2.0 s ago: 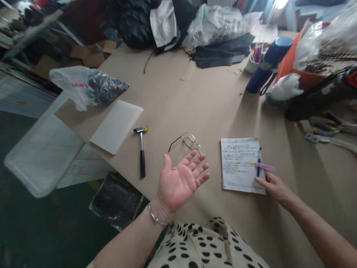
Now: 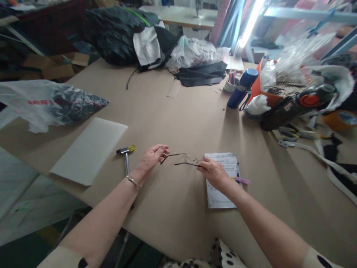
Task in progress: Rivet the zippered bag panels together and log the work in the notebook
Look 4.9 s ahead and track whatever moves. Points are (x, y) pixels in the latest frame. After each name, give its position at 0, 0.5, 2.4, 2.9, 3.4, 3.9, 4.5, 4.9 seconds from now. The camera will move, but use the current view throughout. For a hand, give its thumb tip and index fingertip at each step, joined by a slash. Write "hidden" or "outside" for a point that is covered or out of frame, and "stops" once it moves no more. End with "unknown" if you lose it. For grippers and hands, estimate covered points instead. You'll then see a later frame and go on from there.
wire-framed eyeglasses: (183, 159) (214, 189) hidden hidden hidden hidden hidden hidden
pink clothespin: (242, 180) (242, 180) (242, 180) (244, 178) (237, 167) (251, 163) stops
black and clear pen: (238, 172) (238, 172) (238, 172) (238, 172) (238, 172) (225, 167) (227, 163) (235, 172)
left hand: (167, 147)/(168, 149) (197, 189)/(201, 181) (245, 220)/(244, 208) (242, 207)/(243, 202) (233, 196)/(236, 190) (234, 198)/(237, 189) (234, 196)/(238, 190) (234, 183)/(238, 189)
right hand: (198, 167)/(199, 170) (238, 196)/(234, 199) (257, 187)/(257, 176) (249, 180)/(248, 179) (241, 166)/(242, 162) (233, 174)/(234, 168) (240, 170)/(238, 167) (238, 179)/(236, 175)

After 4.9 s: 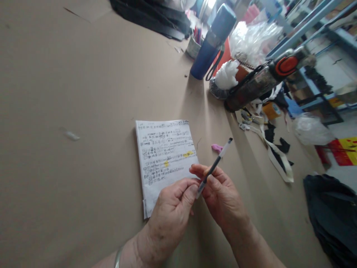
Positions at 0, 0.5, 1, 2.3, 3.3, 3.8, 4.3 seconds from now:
black and clear pen: (214, 167) (221, 172) (231, 158) hidden (211, 162) stops
left hand: (199, 184)/(203, 192) (204, 196)/(206, 212) (218, 234)/(213, 238) (209, 225)/(206, 219) (203, 213)/(199, 204) stops
right hand: (206, 176)/(202, 170) (217, 170)/(212, 183) (223, 145)/(217, 144) unknown

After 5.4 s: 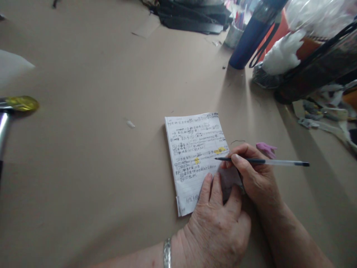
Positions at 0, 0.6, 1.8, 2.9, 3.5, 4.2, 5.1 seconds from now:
black and clear pen: (261, 162) (261, 162) (254, 156) (254, 172) (244, 173) stops
left hand: (248, 222)/(241, 214) (248, 223)/(241, 212) (215, 195)/(218, 187) (211, 193)/(215, 182) stops
right hand: (233, 155)/(232, 160) (232, 154)/(231, 160) (229, 149)/(227, 155) (217, 159)/(219, 167) (212, 161)/(216, 169) stops

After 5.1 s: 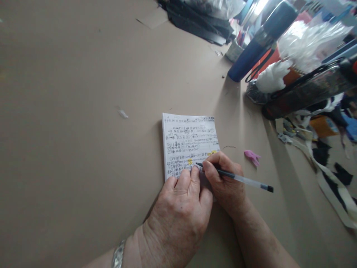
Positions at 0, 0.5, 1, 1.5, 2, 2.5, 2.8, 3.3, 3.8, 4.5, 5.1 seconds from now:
black and clear pen: (233, 176) (234, 177) (234, 177) (234, 177) (235, 177) (235, 178) (236, 177) (235, 177) (242, 167) (235, 178) (233, 178)
right hand: (205, 162)/(207, 171) (205, 163)/(208, 172) (204, 163)/(207, 172) (205, 163)/(207, 172) (205, 164)/(208, 171) (205, 163)/(208, 171) (206, 163)/(208, 171) (206, 163)/(208, 171) (213, 157)/(214, 166) (206, 164)/(208, 172) (205, 163)/(207, 172)

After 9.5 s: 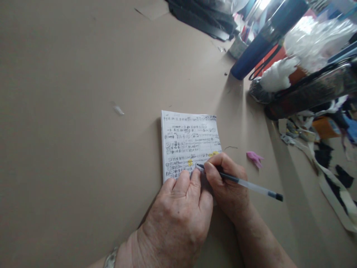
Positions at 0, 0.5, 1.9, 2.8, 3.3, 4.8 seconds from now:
black and clear pen: (239, 181) (239, 180) (242, 181) (242, 180) (242, 179) (260, 181)
right hand: (207, 165)/(210, 175) (208, 163)/(210, 173) (210, 164)/(213, 174) (210, 162)/(213, 172) (211, 162)/(214, 173) (228, 160)/(224, 163)

